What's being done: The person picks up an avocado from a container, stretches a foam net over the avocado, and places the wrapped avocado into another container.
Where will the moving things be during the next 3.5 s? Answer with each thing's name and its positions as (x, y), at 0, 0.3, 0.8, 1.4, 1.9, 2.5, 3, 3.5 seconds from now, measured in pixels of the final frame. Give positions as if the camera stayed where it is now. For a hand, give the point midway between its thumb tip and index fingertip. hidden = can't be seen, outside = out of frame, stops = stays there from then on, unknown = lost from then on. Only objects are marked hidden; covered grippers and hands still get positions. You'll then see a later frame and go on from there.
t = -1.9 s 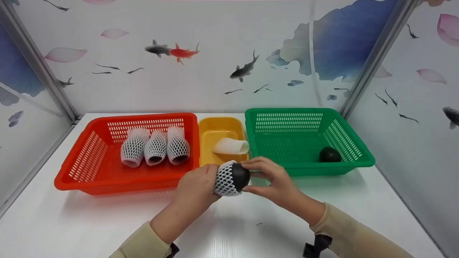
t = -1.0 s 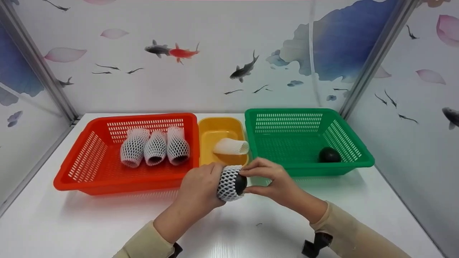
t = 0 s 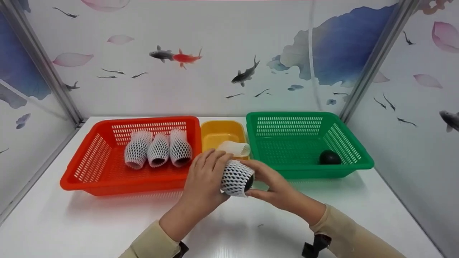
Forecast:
dark avocado: (238, 178) (242, 165) (238, 166) (232, 160) (225, 150) (182, 145) (157, 146) (144, 147)
white foam net: (235, 178) (236, 159) (233, 159) (230, 154) (225, 146) (180, 138) (157, 138) (145, 140)
left hand: (236, 173) (227, 161) (230, 162) (231, 154) (225, 147) (184, 140) (160, 141) (147, 141)
right hand: (247, 176) (253, 170) (249, 173) (246, 172) (238, 165) (206, 161) (186, 181) (187, 185)

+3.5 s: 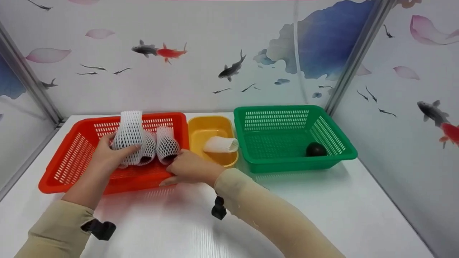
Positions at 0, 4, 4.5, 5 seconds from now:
dark avocado: (129, 145) hidden hidden (98, 153)
white foam net: (130, 138) hidden hidden (98, 149)

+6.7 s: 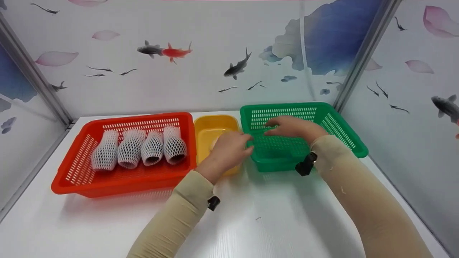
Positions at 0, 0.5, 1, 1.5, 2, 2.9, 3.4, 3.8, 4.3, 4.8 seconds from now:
dark avocado: (325, 147) (325, 147) (325, 147) (326, 149) (327, 148) (322, 142) (318, 141) (309, 135) (295, 135) (275, 138)
left hand: (257, 146) (277, 162) (279, 163) (279, 162) (279, 162) (279, 162) (279, 162) (279, 162) (278, 162) (272, 151)
right hand: (267, 132) (293, 130) (314, 137) (317, 146) (319, 151) (318, 147) (314, 140) (305, 130) (290, 127) (273, 129)

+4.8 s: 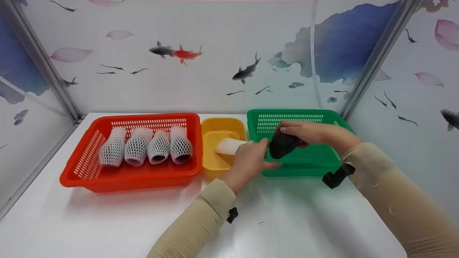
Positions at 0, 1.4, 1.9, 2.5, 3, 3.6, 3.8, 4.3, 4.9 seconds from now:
dark avocado: (284, 143) (243, 153) (237, 171) (236, 182) (235, 181) (232, 187) (232, 190) (232, 195) (232, 204)
left hand: (277, 156) (238, 157) (232, 171) (235, 179) (233, 176) (230, 185) (229, 188) (225, 194) (226, 199)
right hand: (280, 134) (253, 155) (248, 173) (242, 183) (241, 184) (241, 189) (240, 190) (240, 194) (238, 198)

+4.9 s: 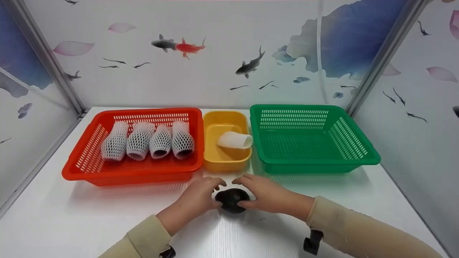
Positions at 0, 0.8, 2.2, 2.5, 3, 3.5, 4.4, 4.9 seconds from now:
dark avocado: (232, 200) (235, 177) (237, 177) stops
white foam net: (235, 140) (235, 140) (232, 141) (232, 151) (237, 152) (243, 164) (217, 169) (212, 172)
left hand: (227, 194) (227, 180) (229, 161) (227, 156) (233, 158) (243, 163) (215, 165) (210, 172)
right hand: (239, 194) (240, 181) (244, 155) (245, 151) (250, 152) (258, 154) (248, 174) (241, 175)

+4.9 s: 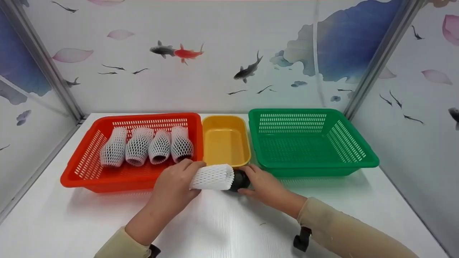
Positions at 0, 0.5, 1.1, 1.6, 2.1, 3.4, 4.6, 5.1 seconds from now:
dark avocado: (238, 180) (236, 184) (246, 184) (256, 183) (252, 186) (239, 184) (231, 185) (230, 180)
white foam net: (212, 177) (208, 176) (205, 176) (210, 183) (222, 187) (229, 185) (232, 184) (232, 180)
left hand: (209, 177) (205, 177) (202, 178) (204, 182) (214, 185) (231, 184) (235, 183) (235, 179)
right hand: (241, 180) (242, 185) (255, 186) (266, 185) (262, 187) (254, 186) (246, 188) (247, 175)

